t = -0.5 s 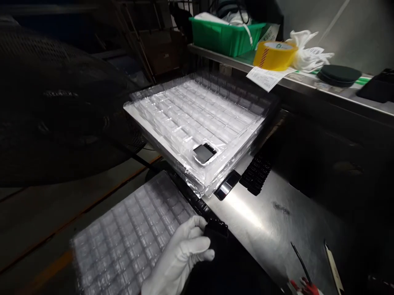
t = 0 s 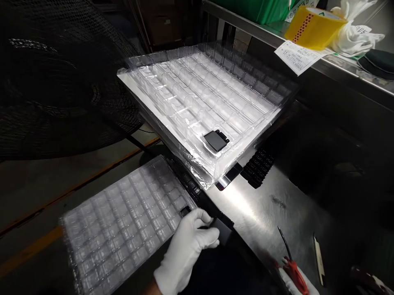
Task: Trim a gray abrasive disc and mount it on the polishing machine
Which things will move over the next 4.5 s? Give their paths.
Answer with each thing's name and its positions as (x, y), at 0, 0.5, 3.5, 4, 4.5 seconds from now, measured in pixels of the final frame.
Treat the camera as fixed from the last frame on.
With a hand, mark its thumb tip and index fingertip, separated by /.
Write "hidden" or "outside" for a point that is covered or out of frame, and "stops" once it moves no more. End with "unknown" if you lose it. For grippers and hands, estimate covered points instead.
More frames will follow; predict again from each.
orange air blow gun: hidden (295, 271) outside stops
left hand: (220, 232)/(210, 227) (208, 229)/(200, 224) (299, 231)/(301, 229) unknown

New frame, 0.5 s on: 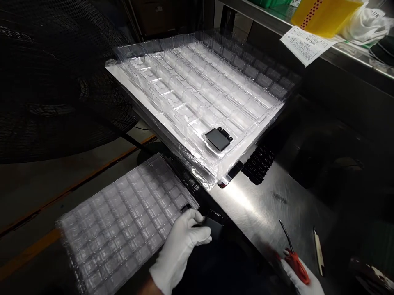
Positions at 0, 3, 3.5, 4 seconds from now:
orange air blow gun: (297, 265) outside stops
left hand: (212, 231)/(203, 226) (300, 225)/(301, 223) unknown
right hand: (284, 263)/(285, 255) (376, 249)/(389, 243) unknown

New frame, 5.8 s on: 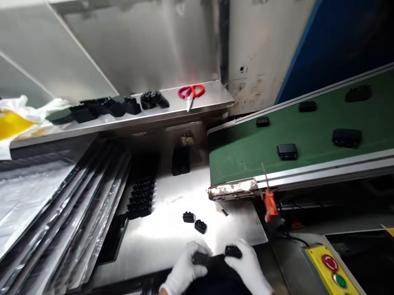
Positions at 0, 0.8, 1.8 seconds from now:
black plastic housing: (189, 217) (182, 218) (155, 241)
black plastic housing: (201, 226) (193, 226) (183, 234)
black plastic housing: (200, 258) (178, 243) hidden
black plastic housing: (233, 252) (203, 243) hidden
left hand: (202, 274)/(205, 260) (186, 225)/(190, 209) (160, 236)/(174, 220)
right hand: (231, 259)/(228, 251) (196, 231)/(196, 216) (191, 228)/(182, 233)

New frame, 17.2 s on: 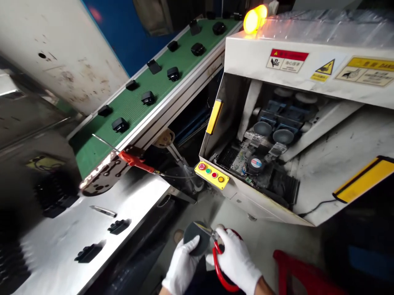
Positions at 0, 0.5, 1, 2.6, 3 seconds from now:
red-handled scissors: (219, 250) (222, 255) (216, 254) (208, 248) (210, 248)
gray abrasive disc: (197, 238) (200, 241) (193, 243) (186, 248) (183, 251)
left hand: (201, 235)/(199, 227) (203, 240)/(202, 235) (197, 235)/(196, 231) (189, 243)/(191, 235) (186, 246)/(191, 236)
right hand: (213, 260)/(216, 237) (215, 261)/(220, 246) (208, 262)/(212, 241) (202, 266)/(206, 238) (204, 260)/(210, 245)

